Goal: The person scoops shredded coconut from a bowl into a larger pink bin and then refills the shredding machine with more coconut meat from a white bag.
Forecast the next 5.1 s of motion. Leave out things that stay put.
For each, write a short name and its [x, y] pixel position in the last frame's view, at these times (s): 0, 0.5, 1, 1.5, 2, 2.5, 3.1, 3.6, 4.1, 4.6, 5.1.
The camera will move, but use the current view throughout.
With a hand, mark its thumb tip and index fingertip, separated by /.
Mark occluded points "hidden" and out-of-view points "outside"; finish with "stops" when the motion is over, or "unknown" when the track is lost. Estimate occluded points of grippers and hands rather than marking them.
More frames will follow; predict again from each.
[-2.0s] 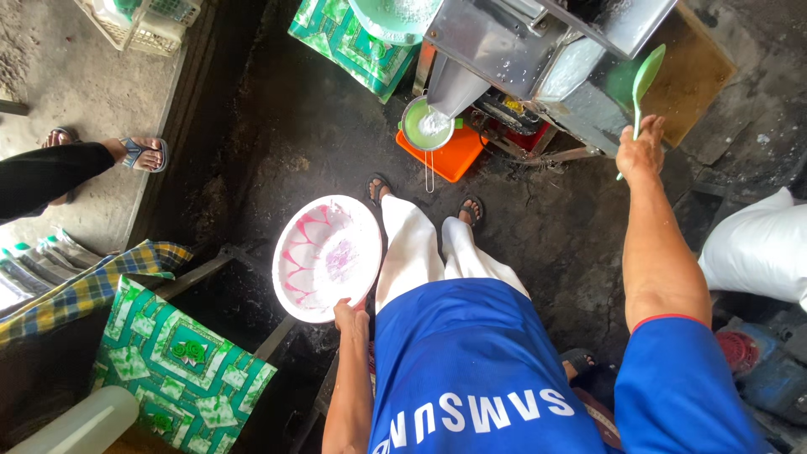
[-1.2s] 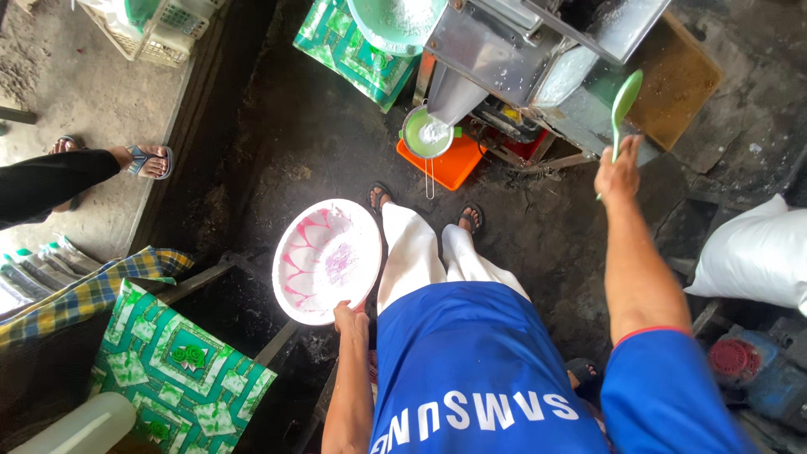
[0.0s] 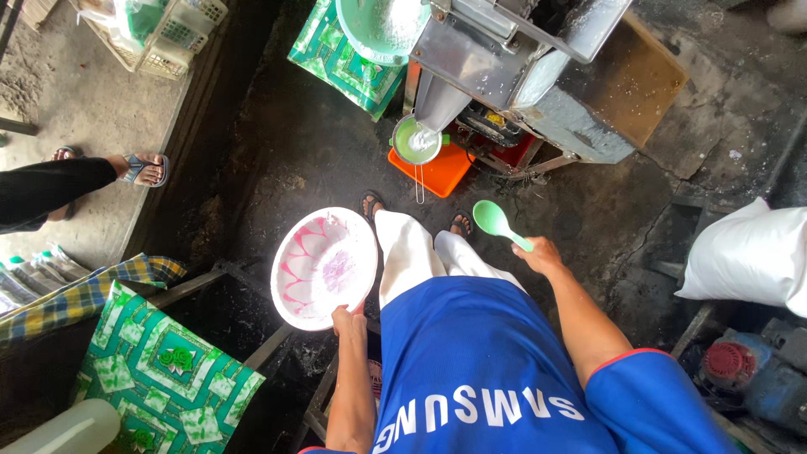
green plastic ladle: [499, 224] [500, 225] [491, 227] [484, 221] [483, 223] [482, 223] [479, 217] [481, 219] stops
right hand: [513, 249]/[518, 243] [509, 250]/[513, 255] [505, 253]/[509, 254] [497, 245]/[501, 247] [497, 247]/[502, 250] [496, 248]/[501, 252] [494, 243]/[498, 245] [495, 246]/[499, 249] stops

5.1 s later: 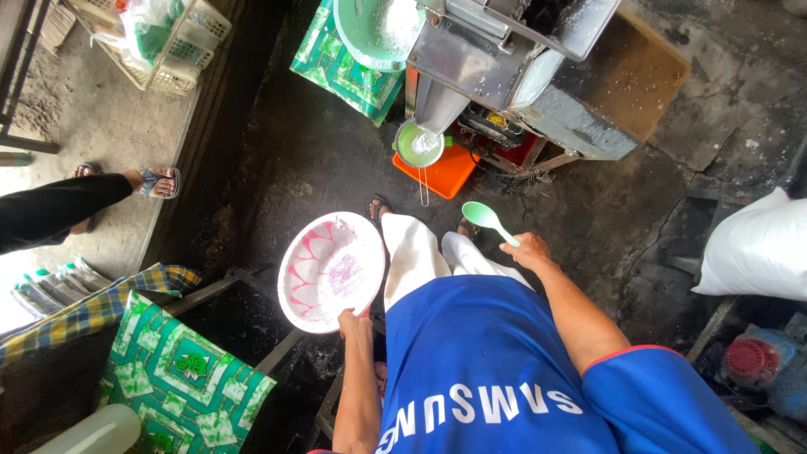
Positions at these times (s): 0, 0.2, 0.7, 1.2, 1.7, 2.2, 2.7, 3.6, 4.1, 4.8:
white basin with pink flower pattern: [332, 272] [329, 278] [321, 296] [310, 306] [286, 296] [277, 281] [276, 256] [287, 185] [284, 186] [289, 229]
green plastic ladle: [487, 221] [486, 225] [473, 240] [375, 266] [394, 256] [462, 259] [484, 220] [471, 207] [465, 197] [493, 222]
left hand: [354, 303]/[351, 324] [356, 309]/[353, 331] [347, 328]/[348, 345] [328, 348]/[329, 359] [298, 339]/[298, 343] [289, 321]/[283, 336] [297, 286]/[289, 308] [299, 229]/[288, 246] [301, 229]/[291, 246] [311, 261]/[305, 282]
right hand: [502, 247]/[506, 251] [503, 251]/[508, 256] [491, 262]/[497, 263] [395, 279]/[405, 279] [411, 280]/[418, 282] [458, 284]/[464, 289] [479, 247]/[485, 249] [473, 231]/[472, 241] [469, 219]/[467, 233] [497, 243]/[496, 246]

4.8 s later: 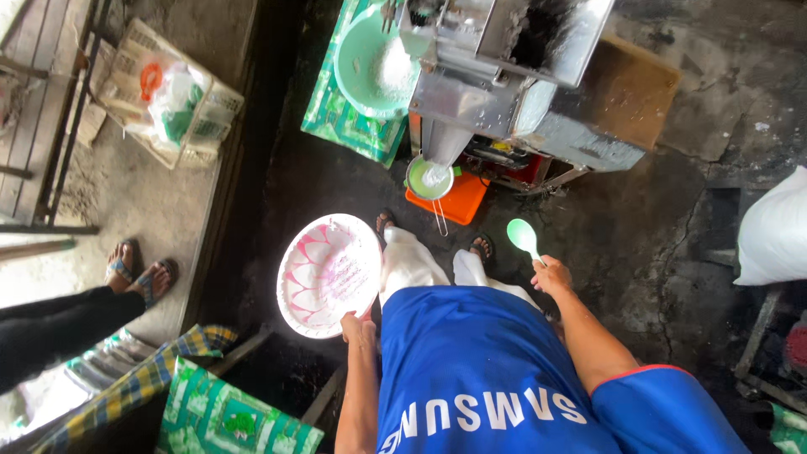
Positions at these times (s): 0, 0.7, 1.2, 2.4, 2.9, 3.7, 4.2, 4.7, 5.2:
white basin with pink flower pattern: [329, 276] [288, 229] [297, 117] [316, 117] [288, 144] [288, 146] [300, 139] [331, 164] [355, 193]
green plastic ladle: [525, 241] [432, 184] [424, 99] [403, 86] [370, 112] [368, 153] [327, 140] [363, 172] [397, 202]
left hand: [354, 305]/[350, 326] [299, 264]/[292, 280] [292, 156]/[287, 157] [309, 153]/[301, 157] [284, 174]/[278, 178] [271, 179]/[262, 181] [282, 172]/[278, 173] [327, 210]/[320, 212] [346, 241]/[340, 242]
right hand: [532, 261]/[532, 264] [436, 217]/[439, 199] [408, 126]/[425, 115] [402, 113]/[411, 101] [368, 139]/[376, 129] [372, 177]/[376, 179] [340, 159]/[348, 162] [381, 194]/[381, 178] [406, 226]/[402, 205]

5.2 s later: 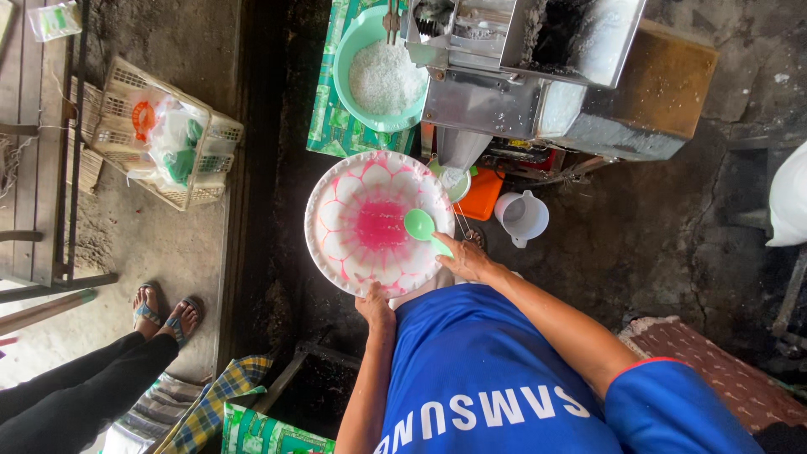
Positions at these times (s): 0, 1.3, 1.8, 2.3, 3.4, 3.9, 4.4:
white basin with pink flower pattern: [380, 224] [361, 236] [360, 238] [375, 234] [383, 317] [386, 338] [420, 327]
green plastic ladle: [426, 231] [414, 243] [406, 239] [408, 232] [411, 323] [411, 353] [451, 347]
left hand: [378, 277]/[372, 278] [368, 292]/[356, 293] [365, 294]/[355, 296] [379, 293]/[374, 296] [402, 369]/[396, 370] [419, 390]/[411, 391] [463, 372]/[455, 376]
right hand: [439, 256]/[431, 233] [527, 276]/[531, 273] [485, 254]/[486, 248] [423, 259]/[421, 238] [438, 340]/[423, 323] [440, 364]/[422, 352] [483, 353]/[458, 344]

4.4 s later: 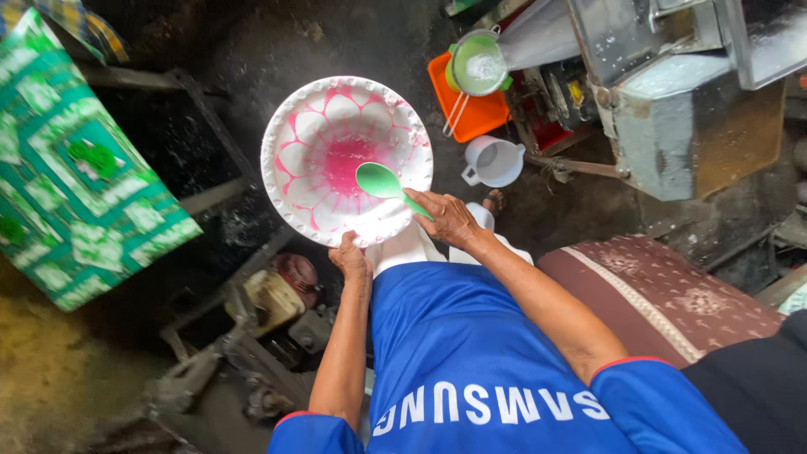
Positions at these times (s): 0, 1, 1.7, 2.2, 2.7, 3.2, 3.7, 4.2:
white basin with pink flower pattern: [347, 161] [378, 202] [399, 197] [417, 194] [439, 188] [364, 190] [49, 256] [27, 232]
green plastic ladle: [390, 187] [430, 203] [447, 216] [460, 215] [482, 211] [548, 159] [392, 171] [334, 183]
left hand: [352, 230]/[340, 229] [381, 261]/[370, 259] [385, 254]/[372, 248] [397, 249]/[385, 243] [408, 235]/[398, 232] [377, 251]/[364, 253] [144, 266]/[144, 266] [236, 226]/[232, 221]
right hand: [413, 216]/[400, 189] [460, 230]/[450, 207] [473, 239]/[473, 222] [488, 239]/[488, 222] [512, 239]/[512, 220] [567, 195]/[574, 180] [419, 204]/[422, 183] [361, 210]/[363, 194]

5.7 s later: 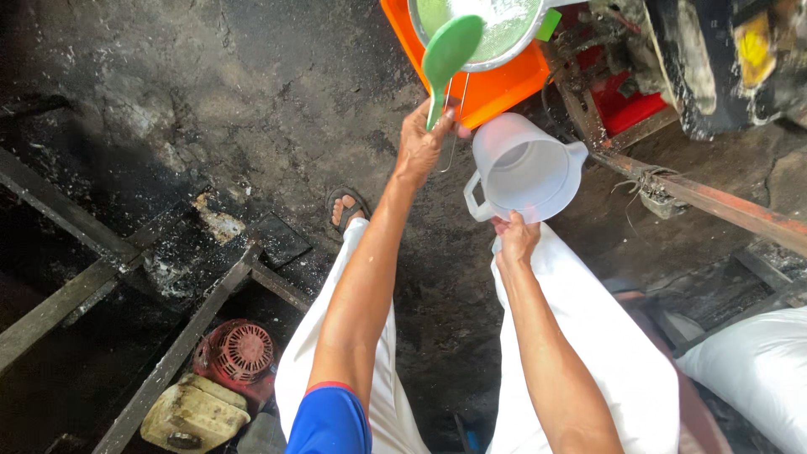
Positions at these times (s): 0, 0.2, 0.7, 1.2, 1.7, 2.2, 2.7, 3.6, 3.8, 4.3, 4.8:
green plastic ladle: [448, 61] [437, 70] [342, 174] [354, 173] [318, 148] [335, 123] [306, 82] [463, 15] [457, 25] [158, 379] outside
metal mesh strainer: [485, 19] [488, 18] [376, 75] [362, 95] [357, 92] [348, 84] [343, 35] outside outside outside outside
green plastic jug: [485, 18] [485, 18] [485, 18] [485, 18] [476, 28] [480, 19] [519, 77] [615, 203] [625, 207] [548, 357] hidden
translucent white plastic jug: [527, 170] [522, 172] [444, 170] [367, 106] [353, 98] [344, 89] [339, 40] outside outside [432, 7] [432, 7]
left hand: [459, 109]/[463, 100] [453, 114]/[457, 109] [373, 198]/[376, 187] [372, 188]/[372, 176] [356, 158]/[357, 158] [379, 132]/[384, 143] [373, 109]/[365, 120] [508, 50]/[497, 60] [504, 64]/[487, 70] [225, 364]/[207, 355] outside
right hand: [514, 208]/[526, 203] [521, 215]/[535, 203] [462, 201]/[468, 188] [397, 130]/[391, 100] [518, 8]/outside [514, 43]/[530, 65] [550, 123]/[552, 138] [640, 257]/[638, 279] [652, 263]/[650, 286] [686, 425]/[677, 437] unknown

